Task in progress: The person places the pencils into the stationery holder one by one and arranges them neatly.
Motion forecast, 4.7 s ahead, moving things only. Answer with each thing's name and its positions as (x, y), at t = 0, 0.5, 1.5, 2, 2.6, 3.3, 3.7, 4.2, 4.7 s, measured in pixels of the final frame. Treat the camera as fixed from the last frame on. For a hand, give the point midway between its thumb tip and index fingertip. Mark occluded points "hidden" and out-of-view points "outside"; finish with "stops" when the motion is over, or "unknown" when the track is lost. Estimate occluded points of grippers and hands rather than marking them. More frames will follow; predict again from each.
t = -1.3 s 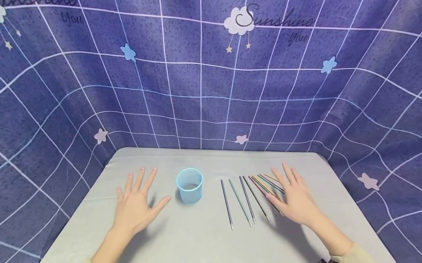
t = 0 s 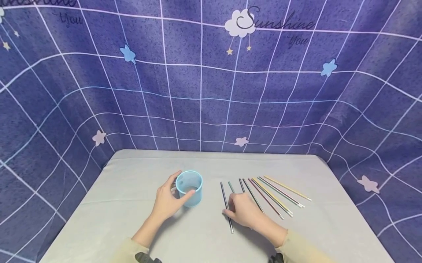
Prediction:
dark blue pencil: (227, 207) (229, 198) (188, 159) (181, 176) (178, 179) stops
teal pencil: (239, 205) (239, 205) (239, 205) (239, 205) (239, 205) (239, 205) (239, 205) (238, 200) (228, 175)
right hand: (222, 208) (229, 202) (186, 166) (180, 182) (180, 184) (221, 177) (233, 199) (231, 197) (224, 174)

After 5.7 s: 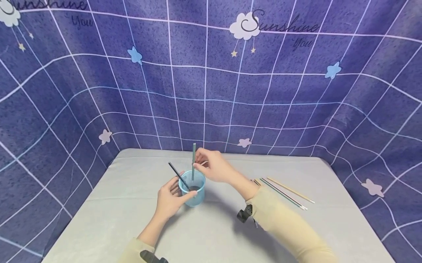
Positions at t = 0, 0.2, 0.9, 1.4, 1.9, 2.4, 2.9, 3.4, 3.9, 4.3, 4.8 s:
teal pencil: (194, 163) (189, 171) (184, 177) stops
dark blue pencil: (250, 203) (250, 203) (250, 203) (250, 203) (250, 203) (250, 203) (250, 203) (250, 203) (249, 203) (249, 193) (238, 164)
right hand: (190, 164) (187, 170) (181, 176) (192, 166) (220, 155) (241, 167) (244, 185) (242, 196) (244, 200) (244, 190) (234, 164)

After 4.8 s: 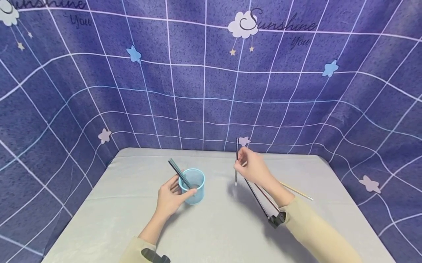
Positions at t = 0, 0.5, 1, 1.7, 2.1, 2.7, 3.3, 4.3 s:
dark blue pencil: (237, 161) (214, 152) (196, 163) (189, 173) (186, 172) stops
right hand: (233, 162) (211, 154) (193, 164) (187, 174) (183, 173) (200, 158) (235, 157) (248, 188)

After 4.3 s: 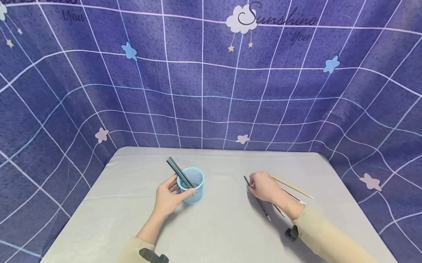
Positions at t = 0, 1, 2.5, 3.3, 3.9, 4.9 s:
black pencil: (257, 198) (251, 181) (197, 162) (188, 172) (183, 172) (183, 172)
right hand: (247, 187) (245, 176) (194, 162) (184, 171) (184, 168) (240, 166)

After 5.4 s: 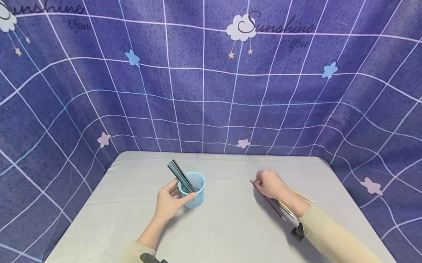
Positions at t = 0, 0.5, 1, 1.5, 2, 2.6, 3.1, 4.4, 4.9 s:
red pencil: (268, 200) (267, 201) (256, 188) (233, 164) (212, 157) (198, 167) (195, 174) (185, 177) (185, 177)
right hand: (252, 182) (256, 193) (249, 180) (230, 160) (211, 154) (196, 164) (190, 170) (224, 160) (252, 171)

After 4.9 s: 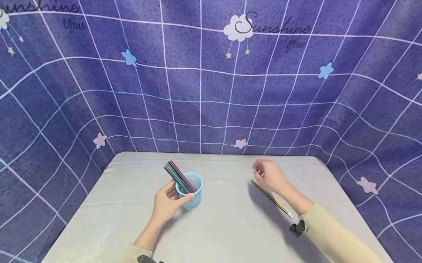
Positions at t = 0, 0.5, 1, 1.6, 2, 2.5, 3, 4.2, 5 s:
dark blue pencil: (272, 199) (272, 199) (271, 199) (271, 199) (263, 184) (241, 161) (218, 150) (192, 174) (184, 175)
right hand: (250, 171) (260, 187) (262, 194) (265, 196) (257, 181) (239, 161) (217, 151) (187, 173) (184, 171)

